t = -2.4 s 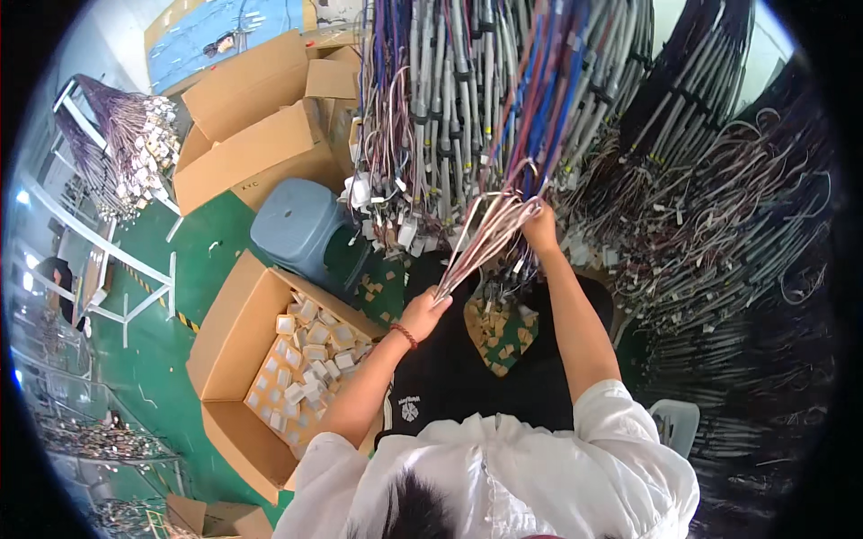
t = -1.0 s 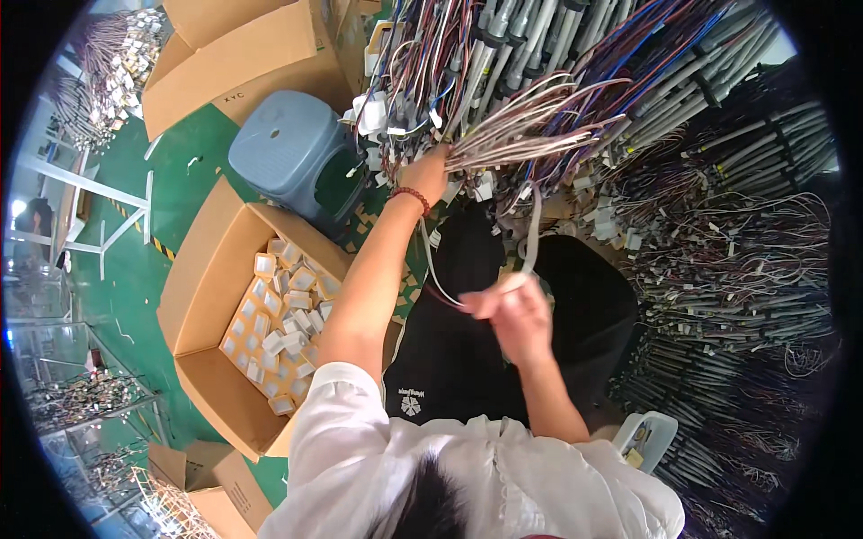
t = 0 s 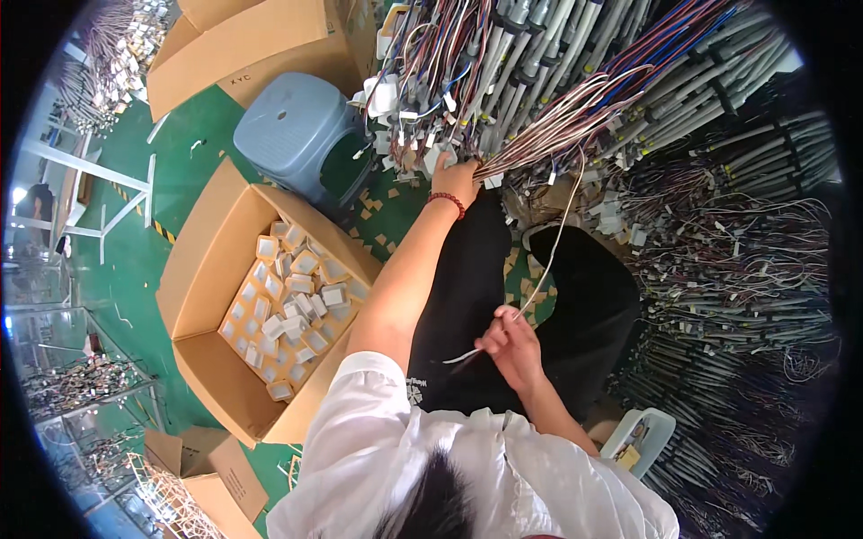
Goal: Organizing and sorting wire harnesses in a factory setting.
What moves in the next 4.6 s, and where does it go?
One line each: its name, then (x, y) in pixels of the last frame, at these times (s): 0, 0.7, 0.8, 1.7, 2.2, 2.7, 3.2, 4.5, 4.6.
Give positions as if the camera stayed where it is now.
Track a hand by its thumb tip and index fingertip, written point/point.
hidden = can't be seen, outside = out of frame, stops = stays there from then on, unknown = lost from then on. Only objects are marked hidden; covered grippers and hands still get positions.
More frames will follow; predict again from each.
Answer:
single red and white wire lead: (550, 263) (555, 258) (564, 257) (544, 246) (548, 247) (624, 257) (669, 297) (654, 291) (652, 287)
white plastic housing with yellow rim: hidden hidden hidden hidden hidden (470, 326) (542, 346) (516, 338) (517, 337)
left hand: (477, 184)/(476, 168) (475, 194)/(478, 181) (476, 192)/(479, 173) (397, 305)/(382, 281) (369, 287)/(355, 285) (469, 321)/(463, 272) (544, 363)/(547, 319) (521, 346)/(520, 313) (521, 346)/(520, 314)
right hand: (508, 317)/(499, 315) (518, 321)/(515, 309) (520, 320)/(517, 308) (511, 309)/(502, 304) (514, 320)/(505, 311) (572, 297)/(556, 294) (592, 345)/(605, 336) (569, 354)/(587, 342) (567, 354)/(583, 342)

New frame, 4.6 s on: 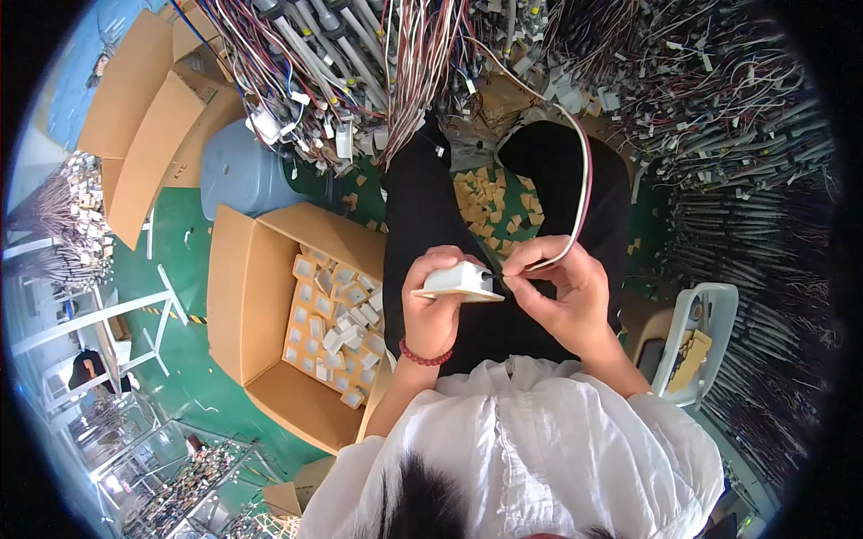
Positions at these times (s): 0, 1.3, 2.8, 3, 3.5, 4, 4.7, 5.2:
single red and white wire lead: (587, 156) (592, 159) (506, 152) (534, 144) (536, 147) (538, 153) (563, 150) (583, 149)
white plastic housing with yellow rim: (458, 283) (476, 275) (507, 204) (526, 195) (531, 196) (536, 200) (546, 206) (551, 210)
left hand: (469, 290)/(450, 259) (451, 273)/(448, 232) (486, 266)/(498, 261) (487, 273)/(501, 262) (489, 282)/(505, 266) (487, 284)/(497, 273) (432, 248)/(517, 230) (463, 265)/(512, 235)
right hand: (513, 282)/(521, 262) (529, 246)/(513, 245) (515, 247)/(510, 244) (505, 246)/(495, 246) (510, 251)/(504, 246) (516, 256)/(514, 247) (506, 267)/(505, 256) (500, 275)/(504, 263)

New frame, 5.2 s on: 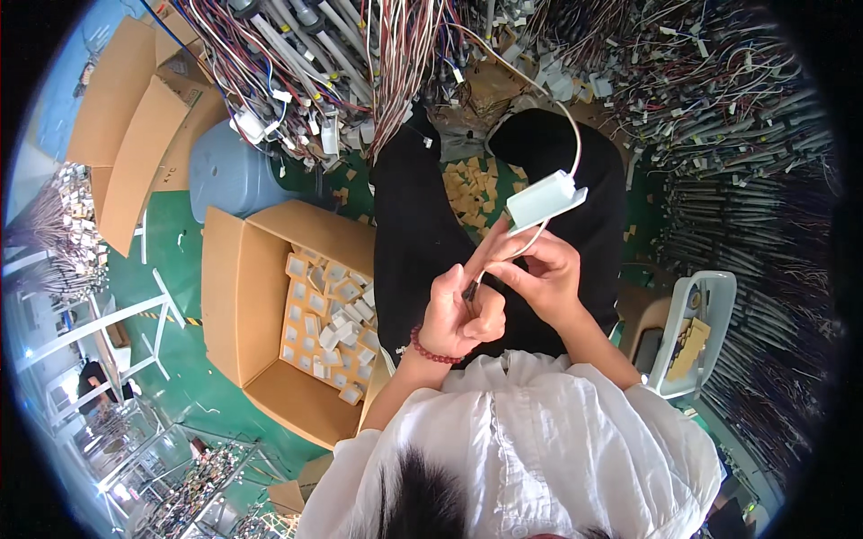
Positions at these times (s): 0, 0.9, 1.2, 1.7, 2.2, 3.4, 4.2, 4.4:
single red and white wire lead: (577, 139) (510, 151) (507, 151) (527, 137) (540, 172) (536, 129) (548, 129) (533, 140)
white plastic housing with yellow rim: (545, 202) (514, 202) (514, 204) (532, 205) (546, 228) (529, 202) (536, 199) (529, 201)
small gray adhesive foam pad: hidden hidden hidden hidden hidden (683, 314) (651, 274) (635, 257)
left hand: (454, 262)/(505, 229) (441, 301)/(468, 256) (440, 303)/(469, 259) (458, 294)/(466, 247) (491, 261)/(487, 262) (506, 249)/(518, 247) (503, 244)/(514, 239) (517, 252)/(529, 246)
right hand: (493, 270)/(497, 258) (491, 253)/(480, 240) (495, 254)/(482, 243) (501, 269)/(509, 262) (517, 281)/(523, 271) (687, 325)/(691, 324) (695, 323)/(697, 317) (645, 273)/(649, 264)

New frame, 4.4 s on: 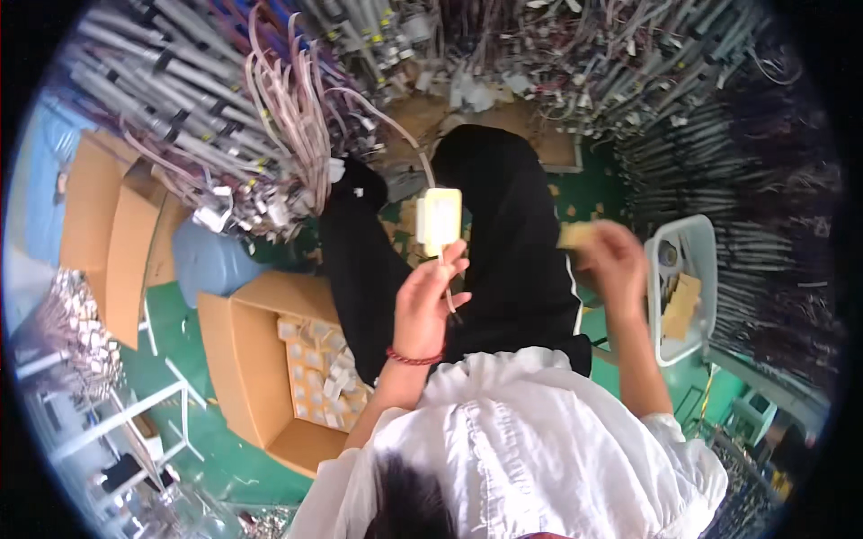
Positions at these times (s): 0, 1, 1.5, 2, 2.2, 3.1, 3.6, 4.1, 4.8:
single red and white wire lead: (425, 164) (412, 184) (414, 172) (408, 185) (400, 182) (404, 185) (410, 181) (415, 182) (423, 205)
white plastic housing with yellow rim: (438, 220) (412, 233) (420, 221) (422, 219) (405, 218) (418, 221) (425, 219) (433, 229) (423, 294)
small gray adhesive foam pad: (576, 236) (443, 281) (442, 264) (429, 204) (436, 254) (432, 269) (438, 274) (448, 248) (421, 289)
left hand: (438, 268)/(452, 260) (427, 289)/(438, 283) (422, 277)/(432, 269) (419, 279)/(431, 278) (413, 280)/(425, 277) (428, 289)/(442, 291) (443, 296)/(446, 295) (420, 219)/(435, 205) (409, 283)/(400, 240)
right hand: (590, 248)/(594, 238) (451, 268)/(454, 271) (454, 268)/(453, 271) (448, 203)/(443, 211) (454, 243)/(449, 248) (446, 256)/(423, 261) (436, 266)/(426, 273) (456, 257)/(451, 244) (452, 251)/(443, 241)

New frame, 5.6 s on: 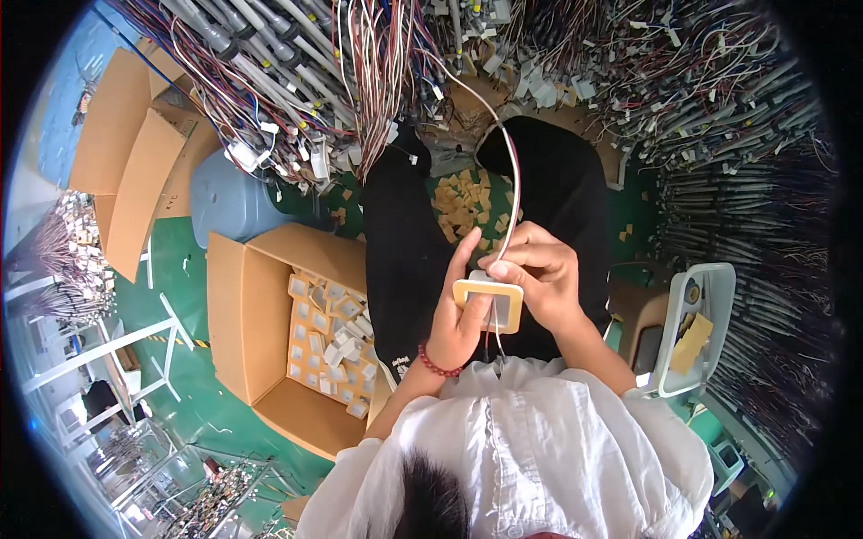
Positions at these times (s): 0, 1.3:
single red and white wire lead: (518, 195) (472, 194)
white plastic housing with yellow rim: (488, 303) (478, 278)
left hand: (488, 290)/(472, 238) (478, 274)/(486, 266)
right hand: (494, 272)/(488, 264) (679, 293)/(691, 285)

